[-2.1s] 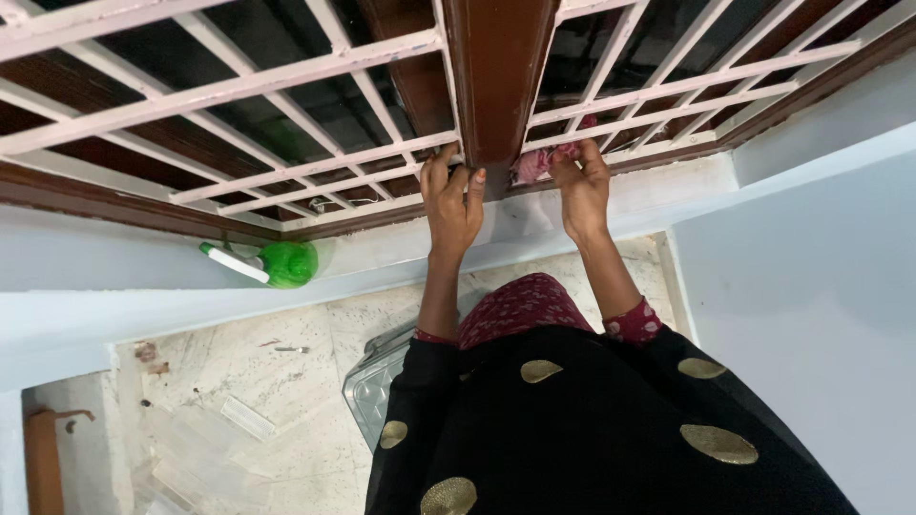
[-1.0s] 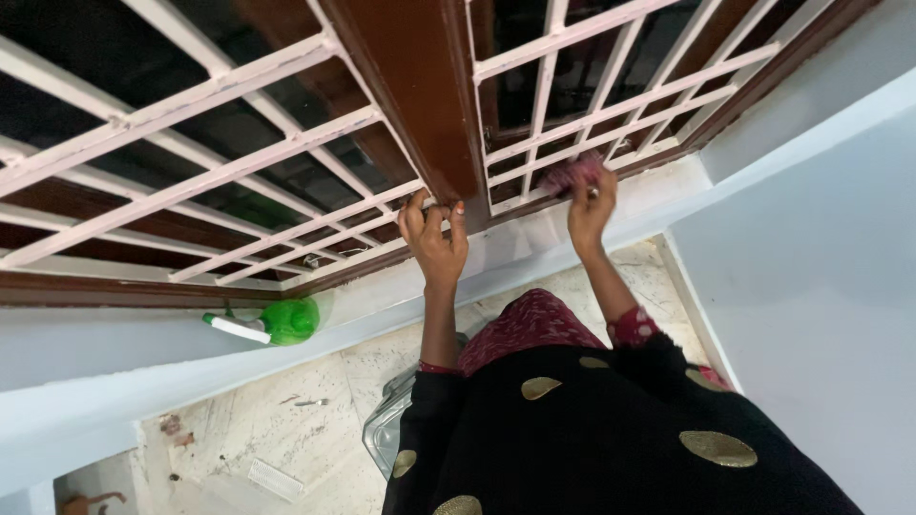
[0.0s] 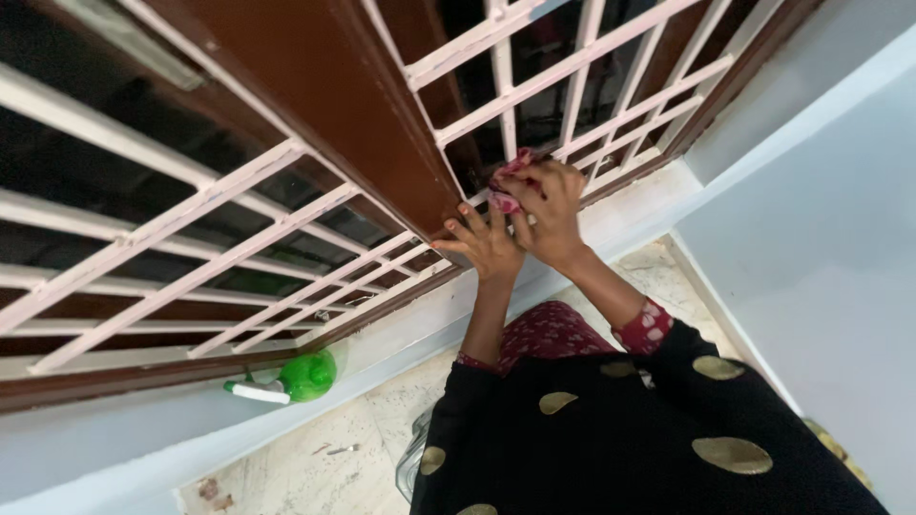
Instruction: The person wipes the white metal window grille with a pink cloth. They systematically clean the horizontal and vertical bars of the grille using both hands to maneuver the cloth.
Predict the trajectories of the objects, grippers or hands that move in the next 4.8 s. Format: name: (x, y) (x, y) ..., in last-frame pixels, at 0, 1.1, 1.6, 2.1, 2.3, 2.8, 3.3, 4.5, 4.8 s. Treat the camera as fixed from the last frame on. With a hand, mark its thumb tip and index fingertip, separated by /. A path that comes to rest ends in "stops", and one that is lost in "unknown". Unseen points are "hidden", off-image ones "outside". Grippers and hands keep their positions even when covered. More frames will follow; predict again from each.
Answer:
pink patterned cloth: (511, 180) (676, 111) (631, 108) outside (756, 77) (620, 189) (532, 221) (596, 134) (500, 215)
left hand: (518, 203)/(495, 182) (507, 204)/(493, 196) (503, 206)/(495, 198) (497, 206)/(492, 204) (497, 207)/(494, 207) (498, 210)/(487, 208) (496, 209)/(489, 199) (503, 213)/(494, 195) (519, 222)/(500, 203)
right hand: (521, 203)/(514, 184) (666, 135)/(662, 123) (647, 126)/(634, 131) outside (731, 104)/(750, 65) (619, 189)/(630, 163) (535, 235)/(530, 219) (599, 140)/(595, 141) (500, 222)/(500, 216)

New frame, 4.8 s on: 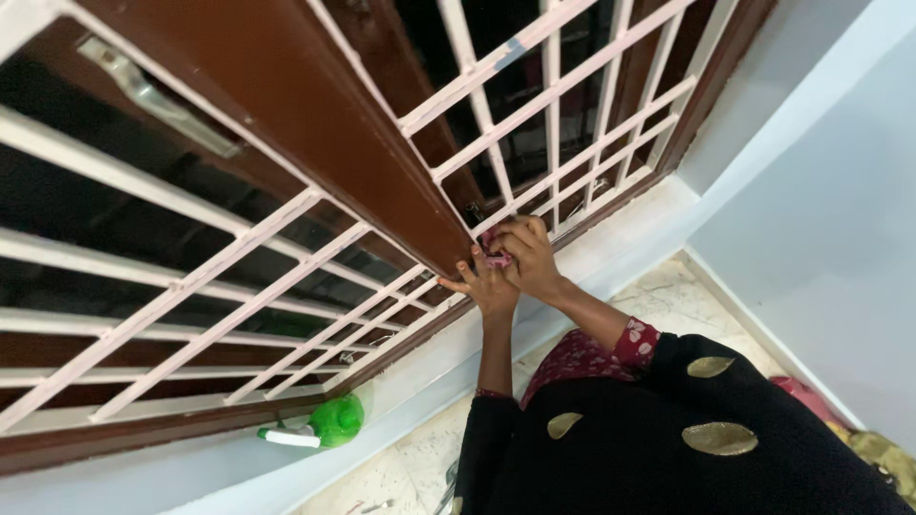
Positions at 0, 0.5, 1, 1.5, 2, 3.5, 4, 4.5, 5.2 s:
pink patterned cloth: (495, 248) (688, 162) outside (815, 498) (807, 246) hidden (390, 143) (508, 96) outside
left hand: (515, 252)/(495, 236) (493, 247)/(476, 233) (499, 221)/(473, 217) (494, 239)/(479, 237) (472, 244)/(463, 242) (482, 252)/(458, 234) (487, 258)/(462, 240) (488, 250)/(460, 231) (462, 223)/(442, 212)
right hand: (496, 255)/(495, 249) (698, 171)/(695, 154) outside outside (824, 240)/(814, 234) unknown

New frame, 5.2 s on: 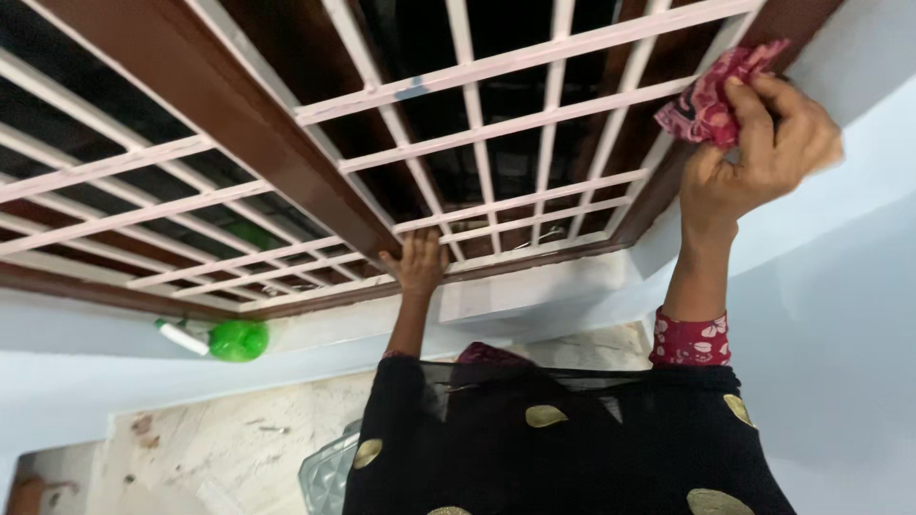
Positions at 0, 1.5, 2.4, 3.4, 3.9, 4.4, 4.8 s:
pink patterned cloth: (714, 97) (708, 181) (475, 264) (516, 258) (556, 262) (557, 249) (610, 232)
left hand: (449, 221)/(435, 202) (460, 231)/(454, 221) (449, 247)/(451, 228) (456, 241)/(460, 230) stops
right hand: (733, 134)/(723, 87) (705, 186)/(718, 167) (486, 269)/(479, 261) (517, 250)/(529, 236) (558, 260)/(566, 249) (566, 253)/(569, 246) (605, 231)/(611, 227)

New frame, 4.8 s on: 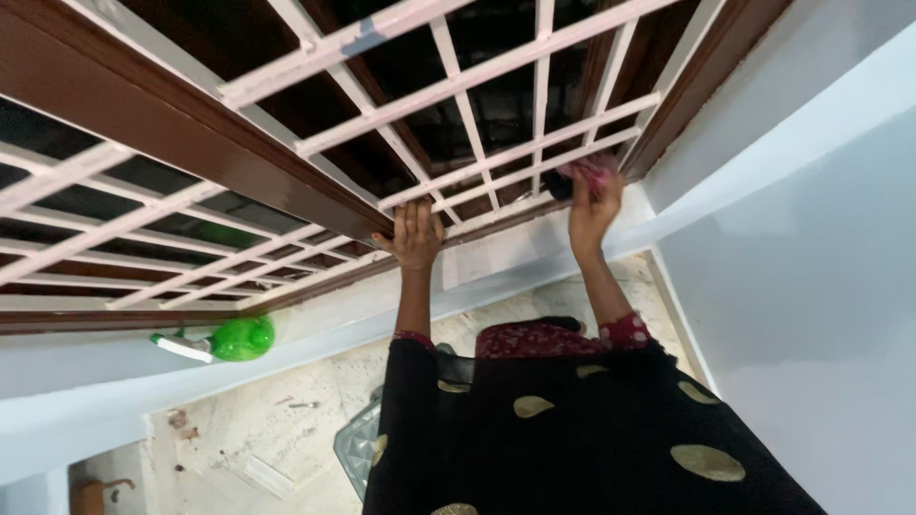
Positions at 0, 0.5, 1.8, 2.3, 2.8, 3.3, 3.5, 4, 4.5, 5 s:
pink patterned cloth: (584, 175) (571, 199) (553, 223) (399, 239) (589, 122) (572, 3) (451, 62) (210, 99) outside (481, 72)
left hand: (427, 206)/(426, 196) (428, 208)/(426, 196) (428, 213)/(427, 202) (442, 227)/(412, 202) (425, 228)/(410, 205) (404, 223)/(398, 206) (376, 203)/(364, 181) (393, 197)/(372, 187) (378, 199)/(372, 188) (384, 197)/(376, 187)
right hand: (580, 174)/(585, 170) (580, 199)/(585, 190) (544, 216)/(550, 211) (411, 240)/(395, 233) (609, 144)/(597, 119) (589, 27)/outside (466, 84)/(449, 66) (253, 138)/(221, 126) outside (465, 76)/(485, 79)

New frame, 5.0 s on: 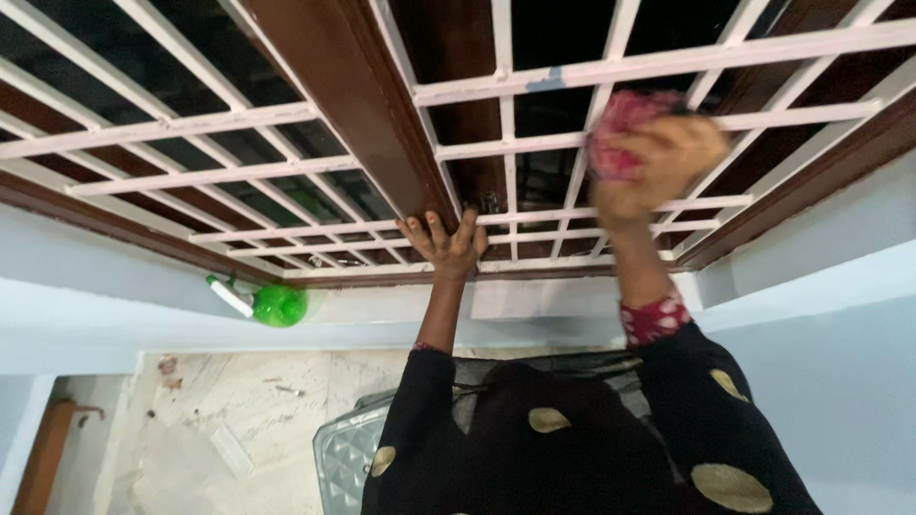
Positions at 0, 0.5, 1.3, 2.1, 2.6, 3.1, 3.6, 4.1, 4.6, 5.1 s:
pink patterned cloth: (627, 133) (479, 222) (814, 109) (491, 242) (639, 235) (816, 133) (656, 260) (524, 279) (515, 252) (613, 215)
left hand: (475, 218)/(470, 207) (479, 220)/(458, 205) (458, 215)/(463, 199) (459, 234)/(466, 214) (463, 230)/(464, 216) (463, 221)/(466, 205) (464, 235)/(461, 219) stops
right hand: (612, 133)/(627, 140) (486, 230)/(483, 220) (834, 132)/(853, 90) (480, 241)/(484, 232) (639, 241)/(640, 246) (814, 144)/(851, 122) (650, 278)/(655, 263) (516, 268)/(528, 266) (519, 260)/(528, 248) (635, 225)/(629, 218)

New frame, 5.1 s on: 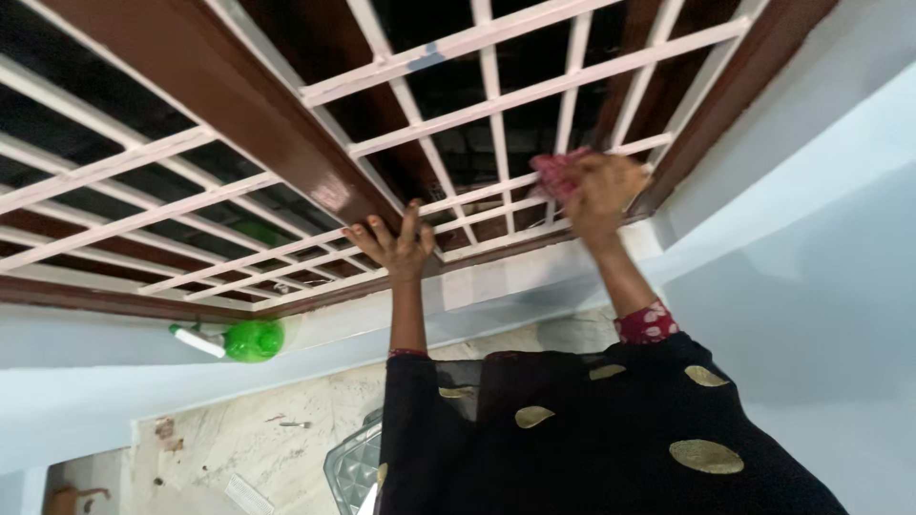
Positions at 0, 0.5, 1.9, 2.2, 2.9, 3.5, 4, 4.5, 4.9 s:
pink patterned cloth: (561, 175) (680, 43) (705, 29) (472, 127) (634, 153) (701, 124) (481, 224) (450, 211) (647, 160)
right hand: (584, 181)/(577, 175) (694, 61)/(683, 44) (703, 66)/(701, 37) (475, 147)/(500, 101) (638, 160)/(639, 160) (692, 122)/(699, 119) (480, 242)/(470, 230) (456, 213)/(444, 206) (646, 157)/(649, 153)

